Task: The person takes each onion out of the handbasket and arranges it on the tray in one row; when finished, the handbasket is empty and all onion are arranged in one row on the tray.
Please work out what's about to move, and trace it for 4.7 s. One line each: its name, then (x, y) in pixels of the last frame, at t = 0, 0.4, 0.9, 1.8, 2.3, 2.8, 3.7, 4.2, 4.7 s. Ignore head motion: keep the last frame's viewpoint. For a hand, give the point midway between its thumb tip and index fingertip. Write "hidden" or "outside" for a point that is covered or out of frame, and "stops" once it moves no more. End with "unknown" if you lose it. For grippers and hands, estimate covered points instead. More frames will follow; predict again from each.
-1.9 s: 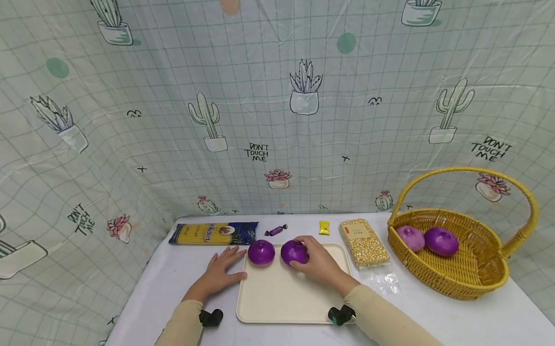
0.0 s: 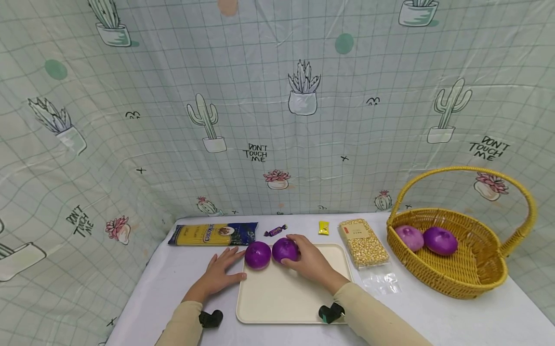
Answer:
right hand: (286, 246) (289, 247) (297, 248) (315, 252) (331, 254) (351, 254) (389, 246) (401, 240) (405, 237)

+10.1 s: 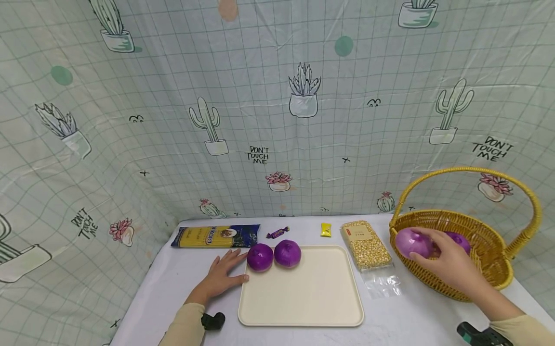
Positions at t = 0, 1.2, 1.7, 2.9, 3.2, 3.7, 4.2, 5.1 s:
pale pinkish-purple onion: (414, 243) (387, 257) (372, 262) (336, 262) (329, 260) (320, 258) (316, 256) (313, 253)
right hand: (408, 241) (383, 256) (368, 260) (333, 259) (327, 258) (318, 256) (315, 253) (314, 249)

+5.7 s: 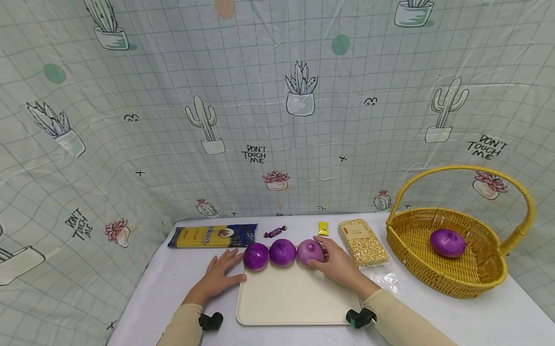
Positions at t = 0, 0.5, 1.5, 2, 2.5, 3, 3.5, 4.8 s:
right hand: (312, 247) (313, 248) (325, 251) (332, 253) (342, 256) (353, 257) (370, 255) (415, 243)

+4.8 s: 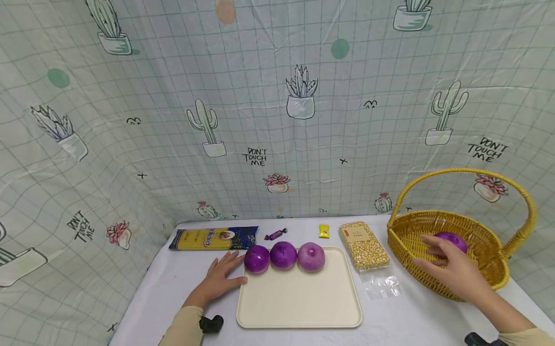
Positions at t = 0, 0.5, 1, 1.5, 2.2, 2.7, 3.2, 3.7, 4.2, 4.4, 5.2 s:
dark purple onion: (452, 243) (452, 243) (448, 245) (448, 245) (448, 244) (445, 245) (444, 245) (444, 245) (441, 245) (440, 245) (434, 247)
right hand: (416, 246) (430, 244) (442, 241) (448, 238) (443, 236) (438, 240) (439, 240) (439, 240) (435, 240) (433, 241) (429, 243)

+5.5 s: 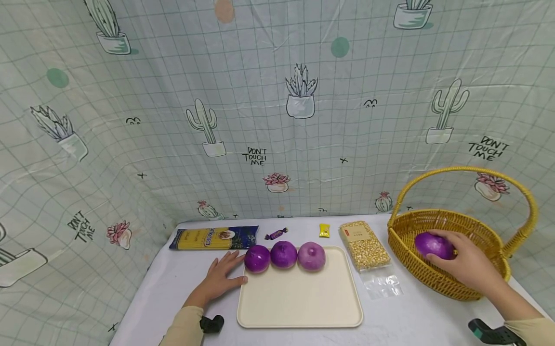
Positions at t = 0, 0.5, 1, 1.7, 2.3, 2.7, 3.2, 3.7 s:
dark purple onion: (434, 246) (426, 247) (415, 253) (400, 260) (376, 263) (362, 261) (351, 257) (343, 254)
right hand: (427, 243) (418, 245) (405, 251) (392, 258) (370, 261) (357, 258) (348, 255) (340, 252)

